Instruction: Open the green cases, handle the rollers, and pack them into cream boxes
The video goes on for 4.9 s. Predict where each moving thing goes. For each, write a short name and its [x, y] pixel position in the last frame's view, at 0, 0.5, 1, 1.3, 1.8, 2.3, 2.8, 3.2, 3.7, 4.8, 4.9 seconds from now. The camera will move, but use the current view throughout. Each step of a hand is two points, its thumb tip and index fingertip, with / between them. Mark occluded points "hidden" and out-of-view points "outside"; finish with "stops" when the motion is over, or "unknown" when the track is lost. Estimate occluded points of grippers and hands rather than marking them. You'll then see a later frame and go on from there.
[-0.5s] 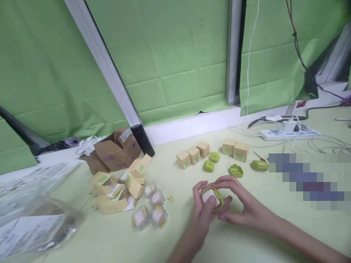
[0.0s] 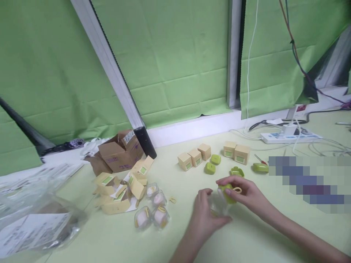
green case lid: [229, 193] [226, 210] [222, 207] [222, 207] [223, 209] [221, 209] [226, 182] [230, 174] hidden hidden hidden
clear plastic case cup: [218, 204] [219, 214] [218, 215] [219, 213] [219, 217] [221, 202] [222, 188] hidden hidden hidden hidden
cream box with green label: [141, 170] [141, 170] [141, 170] [141, 170] [141, 170] [146, 163] [184, 153] [233, 215] [218, 204] [208, 201] [211, 201]
left hand: [225, 222]/[213, 195] [238, 228]/[212, 192] [233, 231]/[207, 188] [189, 190]/[181, 173] [223, 230]/[205, 185] [149, 162]/[145, 159] [187, 158]/[175, 143] [234, 220]/[217, 190] [216, 198]/[216, 190] [211, 194]/[208, 192] [212, 195]/[209, 193]
right hand: [224, 190]/[221, 185] [223, 211]/[213, 206] [222, 214]/[208, 203] [224, 218]/[212, 201] [224, 222]/[210, 205] [225, 220]/[210, 203] [224, 188]/[219, 173] [229, 175]/[223, 174] [227, 184]/[220, 188] [215, 219]/[214, 215] [215, 217]/[214, 216]

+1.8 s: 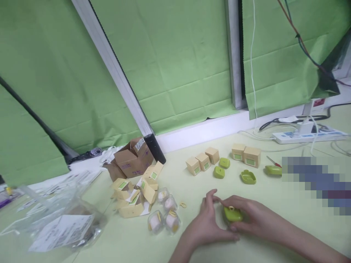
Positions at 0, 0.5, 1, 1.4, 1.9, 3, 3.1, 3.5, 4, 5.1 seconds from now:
green case lid: [233, 213] [230, 213] [235, 185] [237, 177] hidden hidden hidden hidden hidden hidden
clear plastic case cup: [229, 221] [230, 205] [230, 192] hidden hidden hidden hidden hidden hidden hidden
cream box with green label: [152, 175] [156, 167] [189, 158] [242, 219] [226, 208] [216, 205] [219, 205] [219, 205] [229, 211] [230, 211]
left hand: [233, 234]/[213, 189] [158, 167]/[155, 164] [193, 162]/[181, 148] [243, 224]/[225, 193] [224, 202]/[225, 194] [219, 198]/[217, 196] [220, 199]/[218, 197] [221, 200]/[218, 197] [241, 229]/[225, 203] [238, 227]/[220, 201]
right hand: [234, 227]/[219, 208] [236, 224]/[219, 207] [233, 192]/[227, 177] [236, 178]/[230, 177] [234, 188]/[228, 191] [225, 223]/[224, 219] [225, 222]/[224, 220] [225, 220]/[226, 213] [233, 196]/[231, 195] [226, 192]/[229, 199]

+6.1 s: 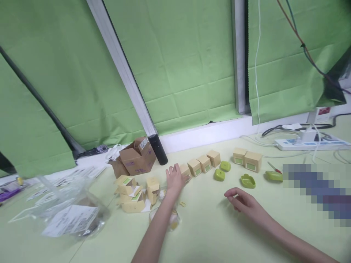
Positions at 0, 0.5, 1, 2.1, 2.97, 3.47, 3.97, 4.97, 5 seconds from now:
green case lid: [248, 181] [248, 181] [248, 181] [228, 202] [226, 199] [228, 203] [229, 205] [209, 197] [204, 198]
small yellow loop: [183, 205] [183, 205] hidden [235, 183] [225, 200] hidden hidden [202, 198] [197, 198]
clear plastic case cup: [173, 221] [173, 219] [183, 225] [205, 199] stops
pink roller: [173, 218] [172, 217] [182, 222] hidden [207, 198] stops
left hand: [186, 176]/[180, 169] [167, 226]/[170, 210] [178, 231]/[184, 217] [223, 209]/[220, 192] [224, 203]/[225, 193] [226, 204]/[232, 202] unknown
right hand: [228, 196]/[226, 198] [204, 214]/[194, 209] [207, 189]/[205, 193] [231, 183]/[231, 186] [230, 198]/[229, 200] [229, 202]/[228, 206] [230, 202]/[233, 212] [209, 183]/[198, 180] [205, 179]/[194, 179]

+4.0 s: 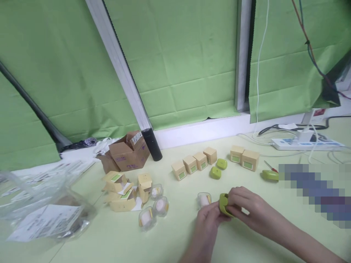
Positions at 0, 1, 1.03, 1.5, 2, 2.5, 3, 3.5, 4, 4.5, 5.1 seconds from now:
green case lid: [225, 205] [204, 199] [199, 200] [209, 237] [215, 210] [220, 200] [218, 211] [219, 218] [221, 224] [221, 225] [218, 209]
small yellow loop: hidden [199, 200] [194, 200] [206, 236] [211, 210] [217, 200] hidden hidden hidden hidden hidden
clear plastic case cup: [161, 207] [161, 207] [161, 207] [163, 206] [233, 180] [226, 192] stops
pink roller: [160, 205] [160, 205] [160, 205] [163, 203] [240, 182] [239, 184] [226, 207] [227, 216] [230, 222] [227, 219] [210, 206]
right hand: [228, 204]/[231, 215] [208, 184]/[195, 180] [203, 178]/[190, 178] [165, 203]/[160, 194] [239, 174]/[231, 184] [236, 190]/[231, 181] [225, 214]/[215, 199] [227, 219]/[213, 207] [232, 226]/[219, 222] [229, 226]/[210, 216] [256, 177]/[243, 171]

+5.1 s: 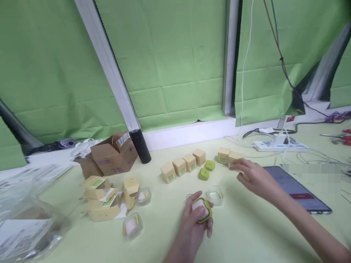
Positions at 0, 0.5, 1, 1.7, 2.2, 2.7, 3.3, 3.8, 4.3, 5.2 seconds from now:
cream box with green label: [131, 191] [131, 191] [131, 191] [131, 191] [131, 191] [130, 195] [163, 177] [200, 190] [223, 217] [226, 224]
green case lid: [207, 210] [199, 201] [197, 196] [228, 205] [225, 230] [224, 231] [223, 203] [238, 186] [234, 183] [226, 197]
small yellow loop: hidden hidden hidden [230, 196] [224, 223] [223, 223] [227, 197] [242, 182] [237, 185] [228, 191]
clear plastic case cup: [214, 196] [213, 199] [215, 224] [220, 231] [216, 240] [223, 244] [227, 212] [249, 198] [237, 196] [230, 208]
pink roller: [199, 208] [193, 208] [196, 205] hidden hidden hidden hidden [241, 195] [235, 192] hidden
left hand: [204, 207]/[204, 198] [188, 197]/[196, 187] [192, 199]/[193, 188] [230, 251]/[215, 209] [238, 255]/[212, 205] [131, 184]/[127, 178] [158, 171]/[154, 159] [204, 202]/[185, 182] [232, 241]/[203, 191] [232, 243]/[209, 209]
right hand: [241, 178]/[230, 172] [217, 208]/[208, 185] [229, 233]/[211, 204] [229, 219]/[219, 200] [235, 244]/[215, 231] [232, 245]/[215, 231] [220, 216]/[212, 193] [245, 183]/[227, 190] [238, 181]/[222, 184] [228, 198]/[218, 195]

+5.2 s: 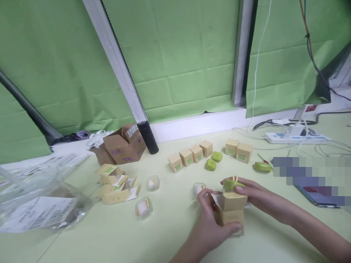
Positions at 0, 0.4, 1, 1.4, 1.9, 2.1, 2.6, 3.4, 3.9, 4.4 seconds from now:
cream box with green label: [231, 210] [232, 209] [227, 205] [227, 208] [193, 170] [187, 169] stops
pink roller: [199, 190] [199, 190] [199, 190] [199, 190] [199, 190] [199, 190] [205, 195] [224, 202] [238, 208] [237, 199]
green case lid: [263, 167] [263, 167] [263, 167] [263, 167] [263, 167] [263, 167] [263, 167] [261, 167] [212, 195] [219, 205]
left hand: [236, 227]/[214, 196] [238, 229]/[226, 197] [234, 221]/[216, 191] [236, 224]/[224, 194] [196, 170]/[191, 162] [189, 169]/[183, 161] [198, 202]/[208, 191] [194, 199]/[189, 185] [211, 197]/[219, 195] [218, 208]/[222, 200]
right hand: [234, 186]/[224, 184] [234, 184]/[230, 198] [229, 194]/[223, 192] [223, 192]/[219, 189] [229, 192]/[222, 188] [228, 197]/[222, 196] [222, 188]/[215, 188] [259, 170]/[261, 168] [222, 193]/[226, 208] [225, 182]/[220, 184]

